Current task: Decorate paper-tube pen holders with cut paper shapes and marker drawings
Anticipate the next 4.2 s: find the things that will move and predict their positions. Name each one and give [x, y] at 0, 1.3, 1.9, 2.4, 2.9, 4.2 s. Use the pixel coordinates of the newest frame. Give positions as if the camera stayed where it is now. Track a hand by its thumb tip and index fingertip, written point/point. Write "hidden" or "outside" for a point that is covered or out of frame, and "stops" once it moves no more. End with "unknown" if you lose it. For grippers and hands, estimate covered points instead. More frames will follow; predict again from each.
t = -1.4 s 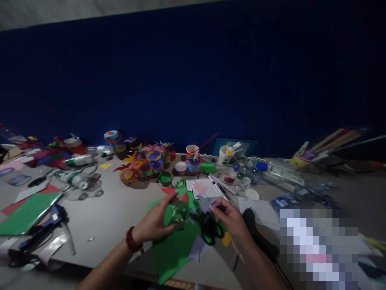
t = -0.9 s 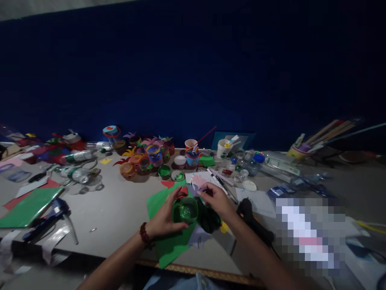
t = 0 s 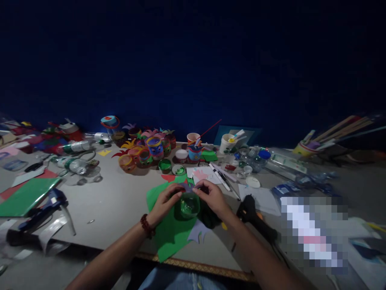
lavender leaf-shaped paper cutout: [188, 188] [195, 184] [199, 185] [206, 184] [207, 188] [207, 187]
black hot glue gun: [253, 214] [254, 214] [268, 208] [247, 215] hidden [235, 218]
left hand: [181, 193]/[185, 192] [193, 186]/[188, 188] [197, 185]/[191, 187] [205, 185]/[197, 187] [204, 187]/[196, 189] [204, 189]/[197, 190]
right hand: [193, 190]/[195, 190] [256, 221]/[256, 210] [270, 217]/[266, 208] [239, 228]/[231, 227] unknown

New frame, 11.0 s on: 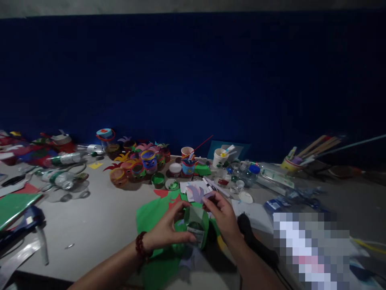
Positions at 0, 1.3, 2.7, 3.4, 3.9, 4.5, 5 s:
green translucent cup holder: [196, 225] [196, 219] [193, 216] stops
left hand: [195, 241]/[193, 208] [192, 237]/[191, 204] [190, 231]/[188, 201] [191, 231]/[188, 203] [191, 229]/[188, 201] [190, 227]/[187, 199] [190, 225]/[188, 201]

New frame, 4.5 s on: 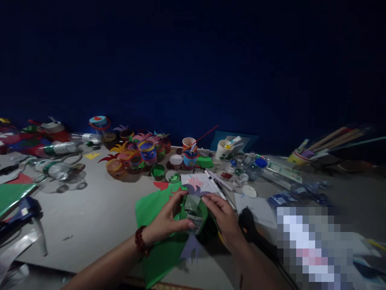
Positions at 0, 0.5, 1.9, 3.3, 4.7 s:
green translucent cup holder: [194, 213] [193, 214] [150, 181] [139, 187] [140, 188]
left hand: [192, 225]/[189, 195] [192, 224]/[190, 197] [149, 188]/[144, 172] [126, 183]/[127, 186] [140, 197]/[134, 177]
right hand: [203, 198]/[201, 199] [203, 199]/[203, 203] [201, 200]/[203, 200] [217, 195]/[219, 206] [208, 194]/[208, 206]

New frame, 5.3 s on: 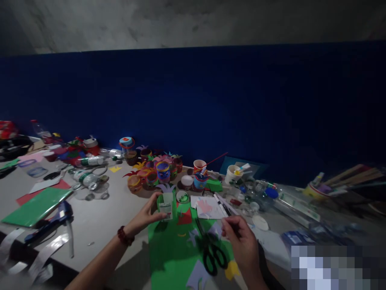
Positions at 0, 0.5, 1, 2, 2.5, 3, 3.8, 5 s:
green translucent cup holder: [165, 205] [153, 202] [156, 202] stops
left hand: [165, 213]/[164, 196] [154, 206]/[151, 192] [156, 210]/[153, 191] [144, 205]/[142, 203] [181, 260]/[181, 263] unknown
right hand: [223, 221]/[224, 226] [247, 234]/[249, 241] [247, 240]/[249, 234] [238, 243]/[234, 240] [229, 246]/[226, 244] [228, 249]/[226, 251] [224, 251]/[221, 251] [226, 243]/[224, 244]

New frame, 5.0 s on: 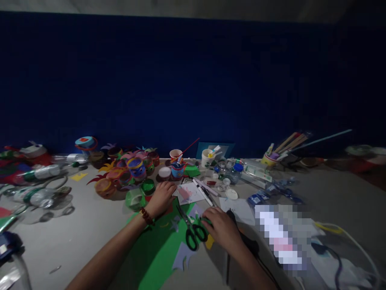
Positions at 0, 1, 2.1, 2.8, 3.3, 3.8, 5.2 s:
left hand: [174, 195]/[179, 189] [188, 195]/[185, 194] [182, 192]/[186, 184] [175, 193]/[178, 189] [173, 202]/[177, 198] [176, 191]/[177, 193] [178, 221]/[181, 225]
right hand: [205, 220]/[203, 221] [200, 221]/[201, 221] [239, 196]/[234, 196] [199, 219]/[192, 214] [191, 205]/[190, 201] [193, 202]/[190, 196] [194, 213]/[190, 213]

